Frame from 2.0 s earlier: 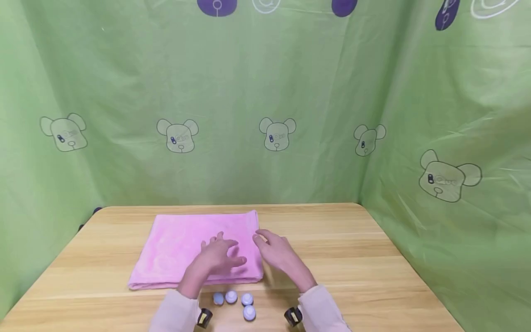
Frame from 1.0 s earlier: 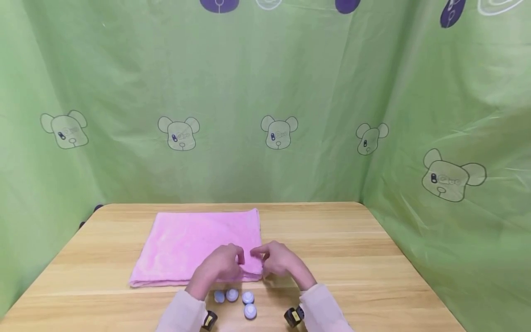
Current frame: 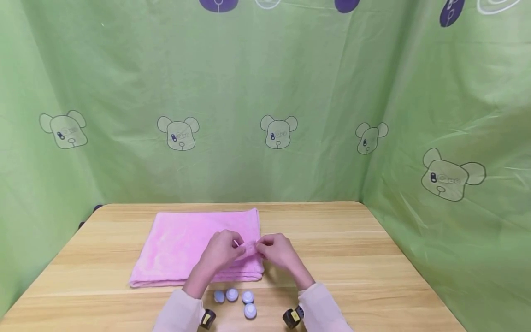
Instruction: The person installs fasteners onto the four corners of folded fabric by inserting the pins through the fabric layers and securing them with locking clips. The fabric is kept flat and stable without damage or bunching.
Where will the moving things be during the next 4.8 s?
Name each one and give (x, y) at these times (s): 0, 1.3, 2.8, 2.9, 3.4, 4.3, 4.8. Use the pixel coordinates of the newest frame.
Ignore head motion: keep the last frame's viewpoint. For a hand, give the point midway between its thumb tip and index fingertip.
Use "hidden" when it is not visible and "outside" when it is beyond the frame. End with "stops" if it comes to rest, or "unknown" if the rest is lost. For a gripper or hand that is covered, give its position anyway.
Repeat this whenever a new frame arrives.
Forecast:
right hand: (268, 246) (309, 259) (273, 248) (269, 249) (265, 252) (264, 253) (262, 247)

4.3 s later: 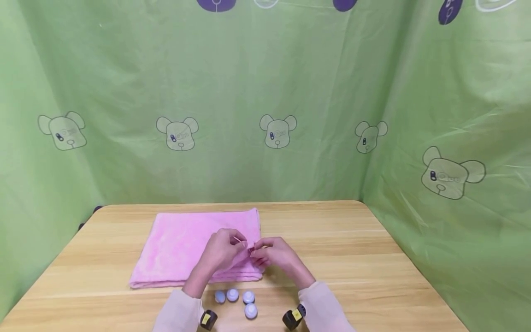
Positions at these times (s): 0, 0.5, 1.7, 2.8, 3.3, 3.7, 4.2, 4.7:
light blue round locking clip: (219, 297) (219, 297) (219, 297) (219, 297) (226, 275) (231, 259) (237, 241) (241, 240)
left hand: (259, 243) (262, 248) (261, 253) (236, 288) (232, 291) (243, 260) (254, 240) (256, 239)

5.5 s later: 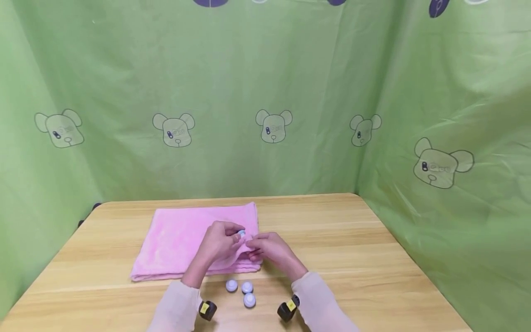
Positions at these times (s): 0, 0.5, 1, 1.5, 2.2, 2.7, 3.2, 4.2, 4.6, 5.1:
light blue round locking clip: (241, 234) (241, 234) (242, 234) (244, 237) (244, 239) (245, 241) (246, 241) (211, 217) (200, 225) (199, 226)
left hand: (256, 233) (256, 232) (256, 232) (260, 236) (259, 239) (259, 242) (261, 248) (223, 224) (211, 232) (211, 222)

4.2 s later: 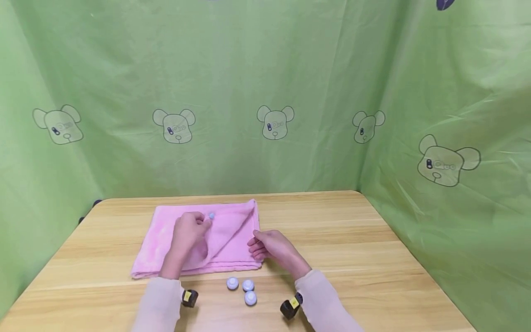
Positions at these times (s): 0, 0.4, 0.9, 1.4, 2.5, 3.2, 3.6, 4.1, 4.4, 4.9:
light blue round locking clip: (212, 215) (201, 223) stops
left hand: (224, 222) (212, 230) (212, 220) (255, 249) (255, 241) stops
right hand: (264, 239) (265, 238) (265, 239) (265, 240) (265, 239) (267, 235) (288, 231) (299, 250) (302, 251) (288, 235)

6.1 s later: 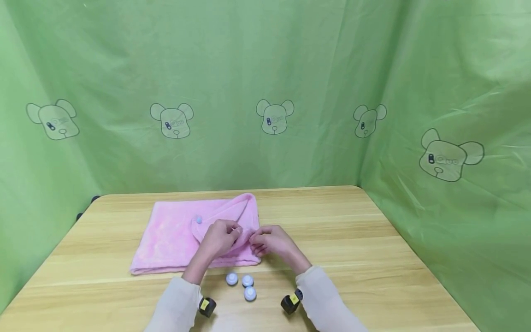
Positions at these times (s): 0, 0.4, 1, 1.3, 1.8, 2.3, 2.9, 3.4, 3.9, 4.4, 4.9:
light blue round locking clip: (231, 279) (231, 279) (231, 279) (231, 279) (231, 279) (231, 279) (231, 279) (232, 280) (236, 255) (239, 234) (241, 232)
left hand: (255, 232) (259, 234) (261, 241) (261, 241) (261, 244) (259, 244) (255, 261) (247, 275) (253, 256) (254, 234) (255, 228)

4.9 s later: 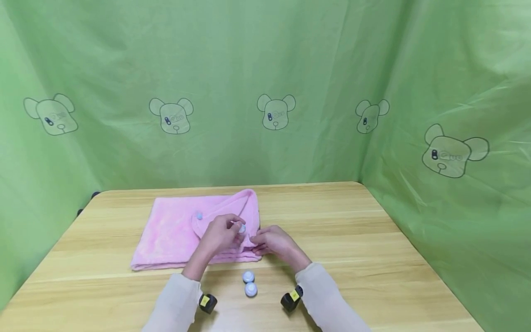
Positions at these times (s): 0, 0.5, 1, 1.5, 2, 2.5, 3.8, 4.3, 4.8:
light blue round locking clip: (242, 229) (244, 231) (246, 231) (247, 229) (247, 231) (247, 232) (249, 233) (242, 226) (209, 210)
left hand: (256, 225) (258, 226) (259, 227) (259, 227) (261, 230) (260, 232) (261, 240) (253, 227) (221, 214)

